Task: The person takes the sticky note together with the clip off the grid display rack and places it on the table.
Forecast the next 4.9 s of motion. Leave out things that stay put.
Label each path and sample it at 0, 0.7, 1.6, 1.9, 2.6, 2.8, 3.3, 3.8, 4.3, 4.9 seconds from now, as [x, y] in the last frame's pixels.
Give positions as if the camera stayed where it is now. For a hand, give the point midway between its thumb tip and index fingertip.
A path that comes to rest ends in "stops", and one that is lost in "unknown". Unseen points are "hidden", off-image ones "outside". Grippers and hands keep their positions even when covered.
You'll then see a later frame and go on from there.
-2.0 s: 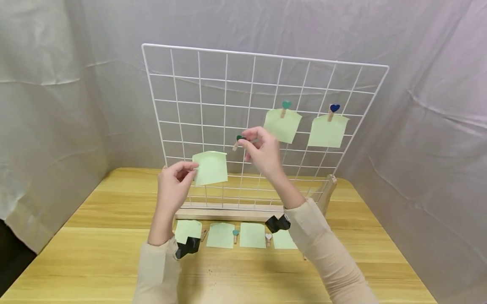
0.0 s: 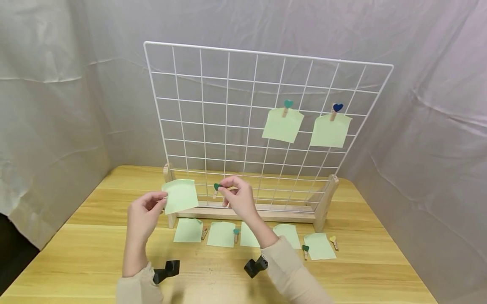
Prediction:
light green sticky note: [180, 196] [165, 206] [151, 218] [150, 225] [146, 229] [147, 231] [144, 232] [146, 234] [150, 238] [150, 238]
dark green heart clip: [216, 190] [204, 206] [179, 224] [175, 230] [168, 243] stops
left hand: [168, 197] [154, 205] [140, 220] [139, 226] [137, 231] [137, 232] [135, 236] [132, 235] [141, 225] [153, 214]
right hand: [220, 187] [208, 203] [183, 220] [178, 226] [172, 239] [172, 240] [172, 240] [173, 239] [181, 234] [191, 224]

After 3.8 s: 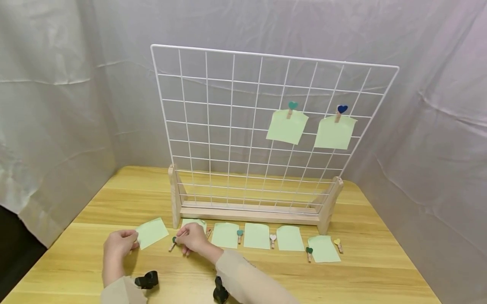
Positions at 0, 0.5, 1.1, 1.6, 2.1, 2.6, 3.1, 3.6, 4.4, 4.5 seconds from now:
left hand: [137, 234] [146, 224] [158, 214] [169, 206] [182, 197] [201, 190] [225, 177] [247, 164] [263, 149] [264, 147]
right hand: [177, 239] [185, 234] [195, 224] [207, 216] [219, 201] [237, 181] [254, 168] [270, 155] [285, 135] [287, 132]

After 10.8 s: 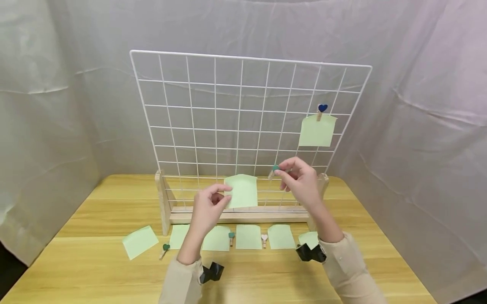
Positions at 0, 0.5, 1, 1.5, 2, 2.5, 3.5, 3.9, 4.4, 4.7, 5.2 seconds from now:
light green sticky note: [241, 191] [231, 207] [221, 216] [216, 229] [208, 242] [204, 259] [198, 276] [197, 277] [197, 280] stops
teal heart clip: [273, 171] [265, 188] [257, 200] [251, 211] [244, 222] [240, 232] [232, 259] [233, 263] [231, 266] stops
left hand: [233, 193] [225, 201] [216, 211] [210, 221] [203, 230] [200, 242] [193, 261] [191, 265] [191, 268] [189, 270] [186, 268]
right hand: [279, 170] [269, 187] [261, 198] [255, 209] [247, 219] [243, 228] [234, 254] [235, 256] stops

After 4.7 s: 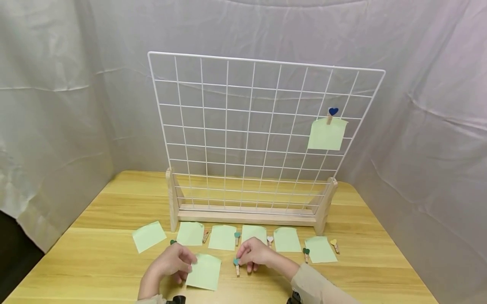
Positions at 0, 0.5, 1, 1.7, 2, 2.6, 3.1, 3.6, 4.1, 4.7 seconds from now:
left hand: [194, 266] [192, 265] [201, 248] [226, 232] [232, 226] [247, 214] [259, 203] [267, 190] [280, 179] [296, 168]
right hand: [239, 261] [242, 259] [247, 248] [256, 234] [261, 226] [271, 209] [283, 193] [294, 178] [309, 166] [324, 154]

